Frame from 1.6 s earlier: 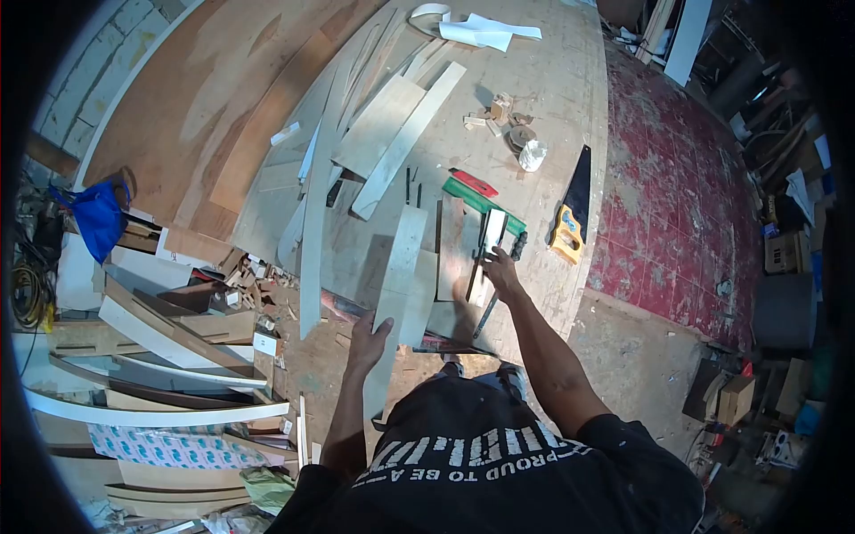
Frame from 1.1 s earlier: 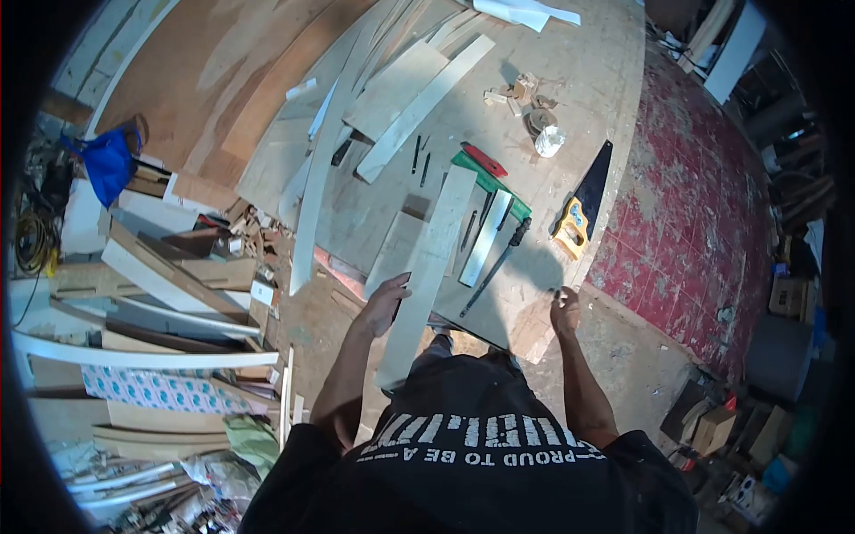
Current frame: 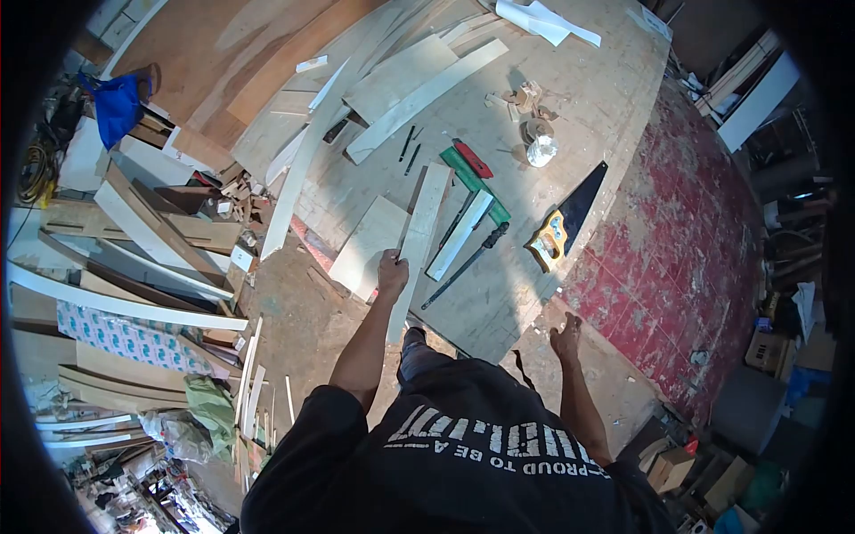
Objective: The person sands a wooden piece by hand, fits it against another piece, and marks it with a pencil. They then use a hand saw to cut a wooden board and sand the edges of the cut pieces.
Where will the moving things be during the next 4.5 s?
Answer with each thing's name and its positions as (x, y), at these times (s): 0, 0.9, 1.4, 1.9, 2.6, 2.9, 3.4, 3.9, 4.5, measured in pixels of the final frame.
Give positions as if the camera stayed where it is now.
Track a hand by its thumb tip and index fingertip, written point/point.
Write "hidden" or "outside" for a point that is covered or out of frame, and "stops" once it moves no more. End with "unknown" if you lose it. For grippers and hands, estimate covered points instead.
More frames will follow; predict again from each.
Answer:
long pale plywood strip: (418, 247) (397, 201) (455, 268) (494, 330) (493, 351) (501, 355) (497, 335) (493, 345) (497, 334)
hand saw with yellow handle: (566, 224) (565, 222) (578, 212) (651, 366) (564, 462) (550, 455) (510, 452) (504, 459) (482, 428)
left hand: (403, 260)/(399, 250) (389, 210)/(385, 200) (428, 296)/(429, 280) (485, 349)/(489, 318) (485, 364)/(507, 346) (491, 361)/(512, 336) (475, 340)/(494, 322) (470, 347)/(490, 331) (473, 306)/(478, 293)
right hand: (554, 329)/(570, 312) (536, 283)/(551, 263) (561, 248)/(570, 234) (643, 390)/(645, 397) (540, 490)/(548, 489) (532, 491)/(539, 483) (497, 495)/(508, 479) (493, 499)/(504, 484) (471, 470)/(481, 457)

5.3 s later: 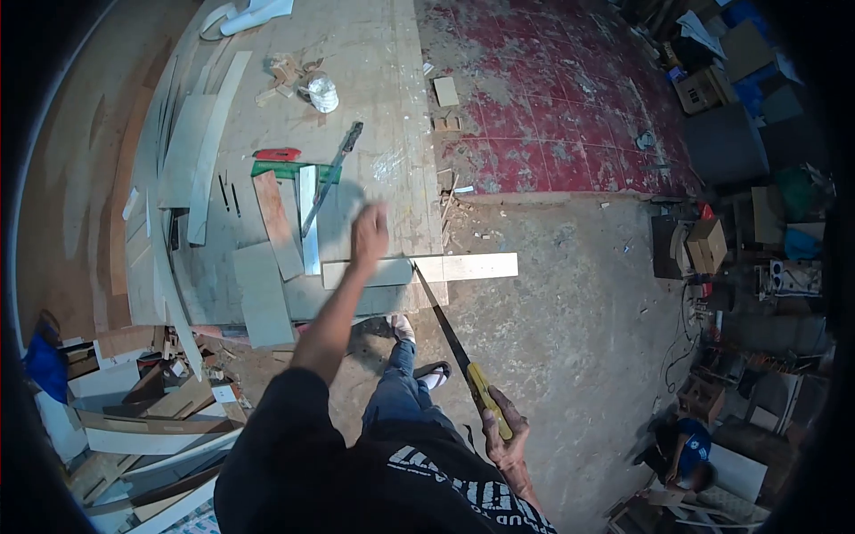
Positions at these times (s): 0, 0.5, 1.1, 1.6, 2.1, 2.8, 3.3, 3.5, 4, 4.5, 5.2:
hand saw with yellow handle: (464, 360) (502, 326) (471, 310) (465, 304) (469, 302) (460, 305) (461, 316) (460, 316) (460, 307) (458, 302) (456, 276)
left hand: (381, 210)/(382, 208) (449, 277)/(440, 252) (442, 272)/(432, 256) (441, 251)/(426, 237) stops
right hand: (488, 411)/(493, 390) (510, 377)/(524, 356) (471, 353)/(485, 335) (464, 350)/(477, 330) (470, 348)/(477, 331) (462, 355)/(474, 338) (467, 366)/(475, 350) (466, 369)/(476, 353) (467, 358)/(474, 341) (468, 352)/(474, 335) (463, 325)/(469, 310)

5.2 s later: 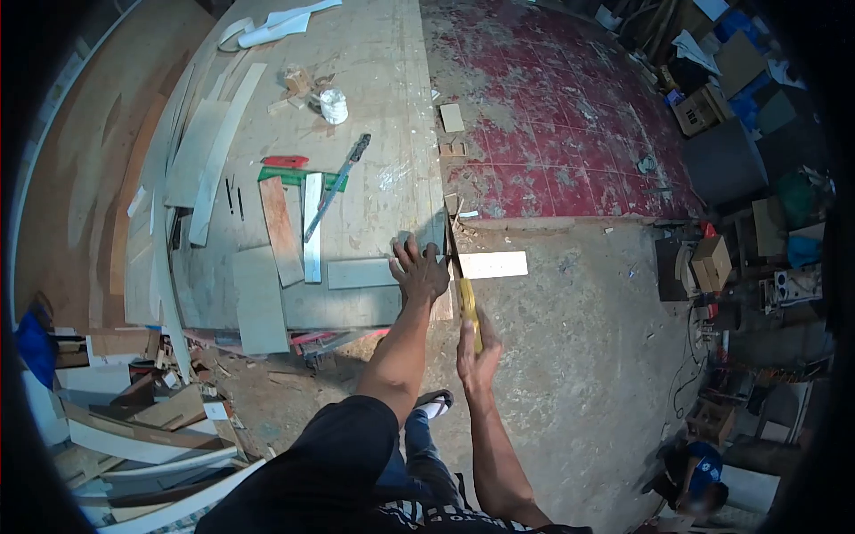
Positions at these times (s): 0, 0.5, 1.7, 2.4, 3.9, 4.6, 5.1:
hand saw with yellow handle: (462, 280) (460, 266) (466, 307) (456, 258) (466, 293) (469, 339) (463, 301)
right hand: (469, 331)/(476, 318) (463, 300)/(471, 288) (469, 353)/(479, 334) (458, 293)/(464, 280) (459, 346)/(473, 322) (467, 392)/(480, 371) (464, 346)/(471, 328)

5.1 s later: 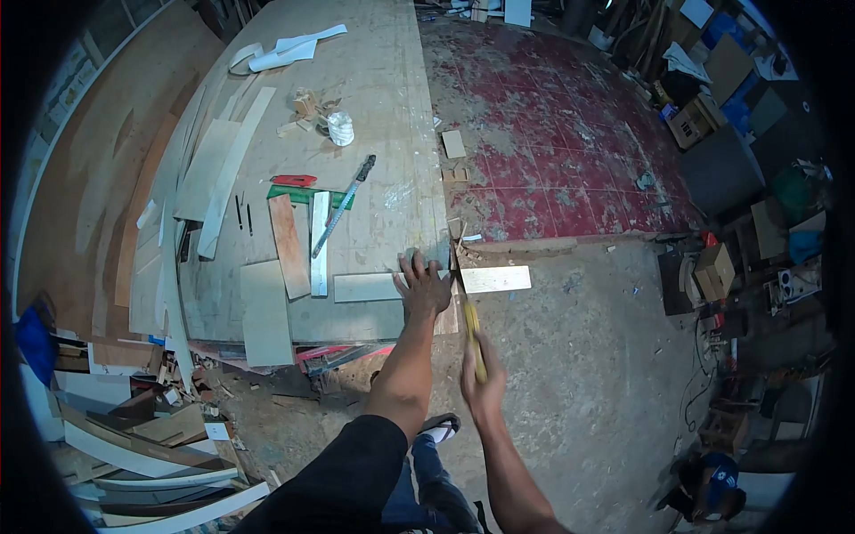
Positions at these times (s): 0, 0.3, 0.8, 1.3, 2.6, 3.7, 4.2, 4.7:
hand saw with yellow handle: (468, 307) (471, 336) (471, 322) (463, 279) (460, 274) (470, 347) (466, 292) (461, 273)
right hand: (469, 352)/(477, 334) (474, 378)/(481, 359) (480, 369)/(486, 352) (467, 308)/(472, 296) (465, 312)/(470, 299) (474, 396)/(478, 378) (468, 326)/(472, 313) (464, 304)/(468, 295)

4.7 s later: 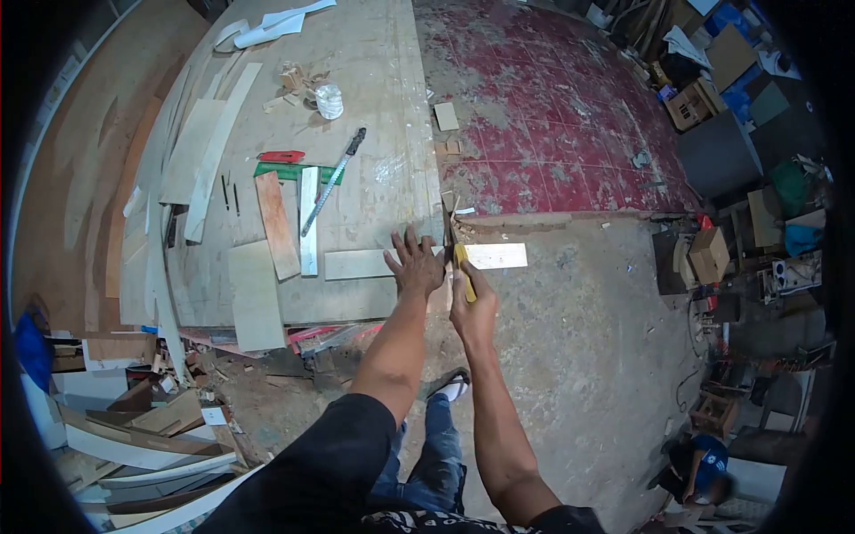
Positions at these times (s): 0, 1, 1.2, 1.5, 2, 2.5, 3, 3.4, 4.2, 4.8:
hand saw with yellow handle: (457, 251) (460, 285) (461, 280) (465, 328) (468, 328) (465, 311) (460, 278) (465, 314) (463, 302) (459, 291)
right hand: (461, 284)/(464, 274) (463, 332)/(467, 316) (466, 316)/(470, 303) (470, 382)/(473, 366) (476, 378)/(479, 364) (473, 351)/(476, 337) (466, 310)/(470, 298) (474, 359)/(479, 346) (466, 344)/(472, 329) (462, 333)/(469, 318)

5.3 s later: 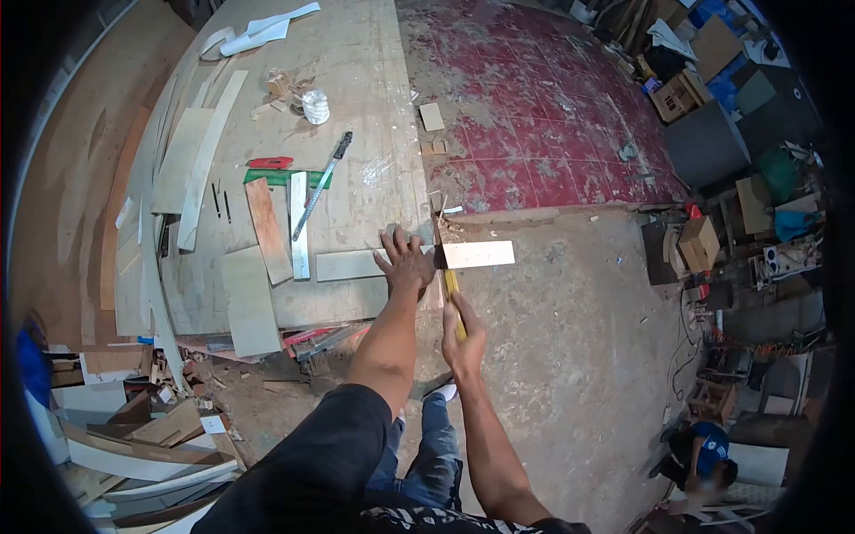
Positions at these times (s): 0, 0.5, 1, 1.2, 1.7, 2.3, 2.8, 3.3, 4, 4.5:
long pale plywood strip: (415, 260) (414, 260) (411, 261) (411, 266) (413, 263) (413, 264) (381, 266) (376, 267) (287, 299) (289, 312)
hand saw with yellow handle: (449, 275) (457, 326) (455, 329) (455, 329) (463, 327) (464, 302) (470, 310) (507, 314) (460, 281) (389, 143)
left hand: (431, 252)/(418, 241) (428, 255)/(415, 241) (422, 278)/(418, 247) (419, 284)/(420, 251) (426, 281)/(418, 249) (426, 281)/(419, 249) (426, 278)/(417, 245) (419, 274)/(415, 241) (331, 281)/(315, 252) (332, 285)/(312, 261)
right hand: (450, 310)/(455, 295) (465, 376)/(475, 356) (462, 380)/(468, 361) (461, 377)/(466, 361) (474, 369)/(480, 352) (474, 340)/(478, 325) (483, 345)/(487, 330) (527, 370)/(528, 349) (472, 333)/(472, 310) (390, 193)/(386, 177)

